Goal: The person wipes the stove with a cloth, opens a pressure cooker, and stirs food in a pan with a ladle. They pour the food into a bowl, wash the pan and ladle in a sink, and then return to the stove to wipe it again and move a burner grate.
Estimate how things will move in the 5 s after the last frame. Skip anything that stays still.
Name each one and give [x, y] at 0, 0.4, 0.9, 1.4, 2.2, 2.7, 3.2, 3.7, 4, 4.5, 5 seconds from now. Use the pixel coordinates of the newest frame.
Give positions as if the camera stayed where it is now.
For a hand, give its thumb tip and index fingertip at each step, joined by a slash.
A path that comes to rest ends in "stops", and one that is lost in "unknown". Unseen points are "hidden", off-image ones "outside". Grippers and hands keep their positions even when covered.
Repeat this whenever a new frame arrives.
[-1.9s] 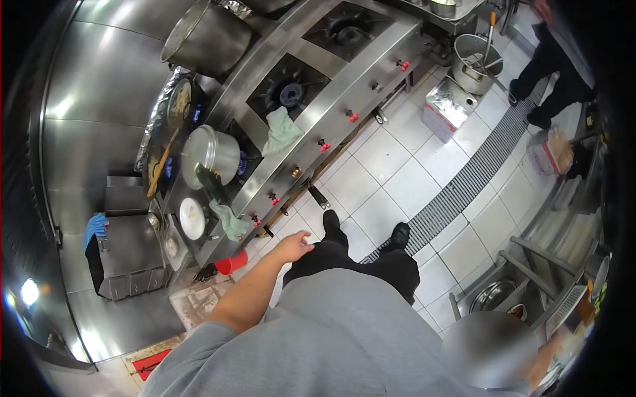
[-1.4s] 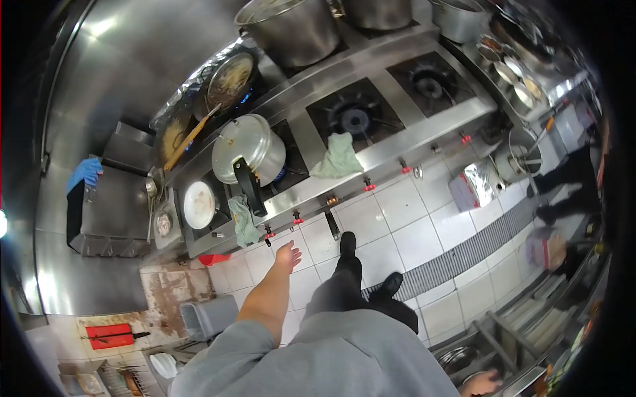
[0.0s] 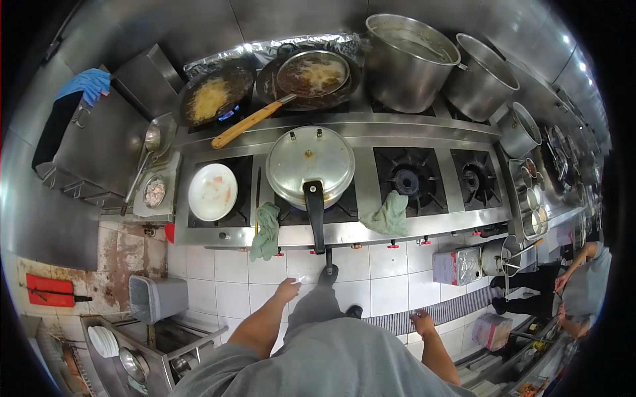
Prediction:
small black pressure cooker weight valve: [224, 235] [224, 235] [224, 235] [224, 235] [224, 235] [224, 236] [222, 222] [307, 147] [316, 155] [374, 172] hidden
left hand: [300, 284]/[295, 281] [294, 280]/[289, 273] [296, 335]/[292, 333] [290, 349]/[292, 345] [268, 302]/[263, 296] [227, 245]/[217, 232] [227, 223]/[224, 216] [302, 146]/[308, 137] [301, 142]/[311, 123] [218, 167]/[217, 155] [225, 276]/[226, 271]
right hand: [409, 317]/[415, 312] [407, 361]/[410, 358] [405, 356]/[408, 352] [409, 357]/[408, 353] [408, 362]/[407, 358] [408, 346]/[411, 343] [391, 326]/[397, 323] [385, 328]/[391, 326] [379, 340]/[384, 340] [391, 170]/[399, 155] [381, 215]/[381, 204]

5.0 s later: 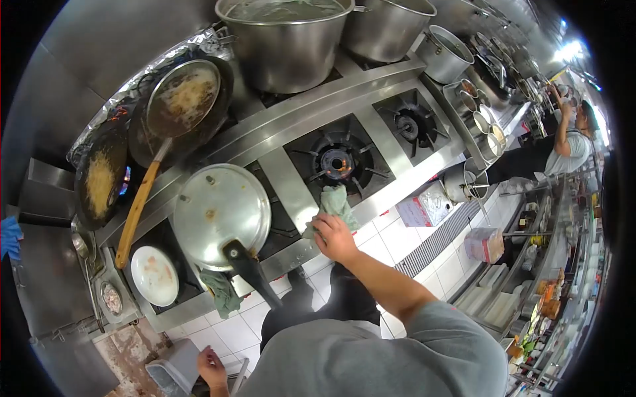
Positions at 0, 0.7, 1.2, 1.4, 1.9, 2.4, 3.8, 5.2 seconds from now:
light green cloth: [335, 208] [335, 208] [329, 216] [354, 206] [366, 191] [372, 171] [357, 146] [435, 159]
black square burner grate: [338, 161] [338, 161] [338, 161] [338, 161] [338, 161] [338, 161] [337, 159] [415, 144]
left hand: [213, 353]/[210, 348] [325, 338]/[317, 333] [315, 306]/[308, 304] [298, 291]/[298, 289] [269, 280]/[271, 277] [281, 274]/[269, 276] [354, 308]/[344, 308] [372, 279]/[360, 279]
right hand: [320, 232]/[316, 221] [366, 257]/[360, 253] [341, 225]/[333, 221] [364, 208]/[361, 202] [371, 196]/[370, 192] [378, 180]/[378, 176] [351, 149]/[348, 137] [436, 155]/[437, 148]

